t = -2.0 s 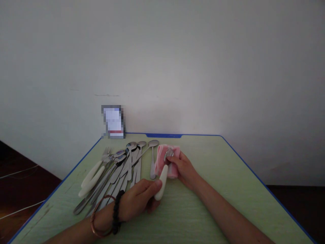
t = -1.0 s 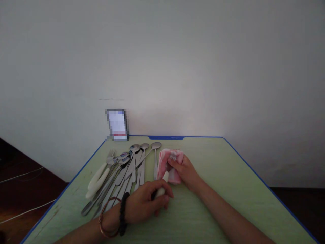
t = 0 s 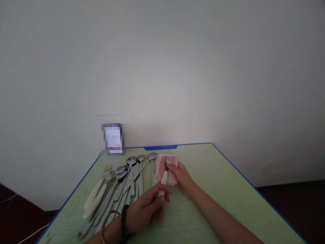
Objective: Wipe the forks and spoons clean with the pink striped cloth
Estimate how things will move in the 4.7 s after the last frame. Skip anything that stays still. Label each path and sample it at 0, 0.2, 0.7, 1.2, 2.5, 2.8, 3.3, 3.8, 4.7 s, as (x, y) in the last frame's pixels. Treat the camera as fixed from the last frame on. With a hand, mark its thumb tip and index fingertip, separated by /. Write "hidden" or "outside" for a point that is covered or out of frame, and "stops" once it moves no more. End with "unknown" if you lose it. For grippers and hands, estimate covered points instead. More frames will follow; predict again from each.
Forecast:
white-handled fork: (165, 176) (164, 172) (165, 173) (165, 181) (166, 187) (165, 176) (164, 175) (166, 180) (174, 184)
left hand: (166, 194)/(169, 195) (165, 194)/(168, 188) (165, 192)/(168, 180) (167, 194)/(171, 193) (165, 209)/(171, 198) (167, 196)/(171, 192) (166, 195)/(170, 187) (170, 209)/(172, 193) (168, 197)/(169, 195)
right hand: (167, 162)/(166, 162) (168, 161)/(166, 160) (177, 152)/(167, 155) (168, 163)/(167, 162) (167, 167)/(167, 163) (168, 161)/(166, 161) (167, 164)/(164, 164) (173, 155)/(163, 157) (168, 163)/(169, 161)

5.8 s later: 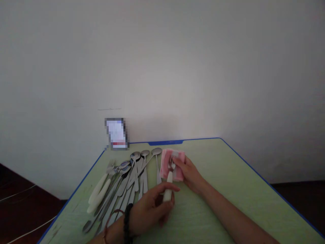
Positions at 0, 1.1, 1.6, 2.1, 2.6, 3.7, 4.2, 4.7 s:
left hand: (175, 202)/(178, 191) (176, 201)/(179, 198) (174, 199)/(177, 193) (176, 201)/(179, 195) (177, 203)/(179, 195) (171, 189)/(172, 176) (169, 185)/(174, 200) (169, 185)/(175, 193)
right hand: (173, 157)/(172, 157) (172, 159)/(170, 159) (172, 161)/(170, 158) (174, 165)/(171, 159) (174, 159)/(171, 158) (172, 162)/(170, 159) (175, 156)/(174, 159) (188, 149)/(176, 151)

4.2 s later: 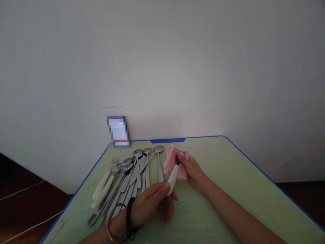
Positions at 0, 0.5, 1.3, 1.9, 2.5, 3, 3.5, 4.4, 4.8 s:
pink striped cloth: (176, 162) (180, 160) (176, 164) (177, 160) (175, 162) (180, 157) (176, 162) (178, 161) (176, 163)
left hand: (171, 183)/(176, 198) (172, 183)/(177, 190) (172, 184)/(173, 192) (173, 183)/(174, 188) (169, 180)/(169, 187) (173, 186)/(169, 199) (173, 184)/(173, 193) (173, 182)/(174, 190) (174, 189)/(176, 197)
right hand: (177, 153)/(176, 157) (191, 147)/(178, 149) (186, 147)/(173, 152) (186, 154)/(179, 151) (180, 155)/(177, 154) (181, 150)/(179, 151) (177, 155)/(175, 156) (177, 157)/(175, 156) (174, 162)/(173, 159)

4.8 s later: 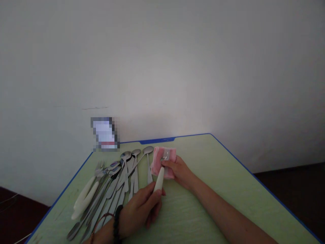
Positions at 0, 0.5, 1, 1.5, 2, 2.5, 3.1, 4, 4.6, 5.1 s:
left hand: (161, 189)/(164, 197) (162, 192)/(165, 194) (164, 192)/(166, 197) (160, 188)/(163, 192) (162, 189)/(162, 202) (162, 191)/(164, 199) (163, 192)/(167, 194) (168, 198)/(167, 199) (167, 200)/(167, 198) (168, 203)/(167, 196)
right hand: (162, 162)/(161, 159) (166, 153)/(164, 156) (165, 159)/(164, 156) (163, 158)/(161, 157) (163, 162)/(162, 157) (160, 160)/(161, 163) (164, 157)/(163, 156) (161, 161)/(160, 158) (163, 157)/(161, 159) (163, 161)/(162, 164)

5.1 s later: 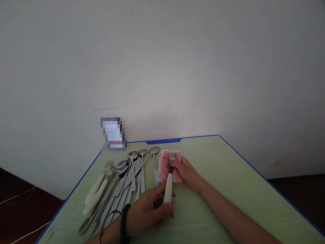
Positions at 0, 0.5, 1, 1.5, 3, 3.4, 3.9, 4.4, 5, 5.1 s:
white-handled fork: (170, 179) (169, 182) (170, 174) (169, 174) (171, 172) (170, 171) (169, 173) (170, 173) (169, 171) (166, 168)
pink striped cloth: (170, 166) (168, 168) (171, 162) (170, 163) (173, 158) (170, 163) (170, 164) (170, 161) stops
left hand: (175, 204)/(174, 198) (179, 214)/(176, 204) (170, 193)/(170, 183) (169, 193)/(168, 179) (171, 195)/(172, 187) (169, 193)/(174, 186) (170, 196)/(174, 189) (170, 195)/(166, 173) (167, 189)/(166, 172) (163, 183)/(164, 169)
right hand: (169, 161)/(168, 164) (169, 161)/(168, 166) (172, 156)/(170, 157) (171, 165)/(168, 159) (173, 154)/(171, 154) (170, 157)/(166, 157) (169, 159)/(166, 159) (172, 154)/(168, 154) stops

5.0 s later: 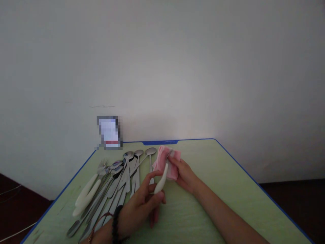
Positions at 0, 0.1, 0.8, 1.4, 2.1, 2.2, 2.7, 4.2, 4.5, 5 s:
white-handled fork: (165, 174) (162, 170) (166, 174) (165, 177) (165, 178) (166, 178) (167, 179) (161, 174) (160, 181) (159, 182)
left hand: (162, 191)/(162, 174) (159, 185)/(160, 171) (164, 189)/(167, 196) (165, 191)/(165, 200) (166, 193)/(165, 204) (166, 193)/(165, 204) (164, 191)/(171, 198) (161, 186)/(161, 193) (164, 191)/(165, 189) (161, 188)/(166, 188)
right hand: (169, 155)/(166, 156) (168, 156)/(165, 157) (168, 159)/(165, 159) (166, 164)/(163, 162) (166, 163)/(163, 161) (165, 163)/(163, 161) (166, 163)/(163, 161) (169, 158)/(166, 158) (166, 160)/(164, 161) (174, 151)/(164, 155)

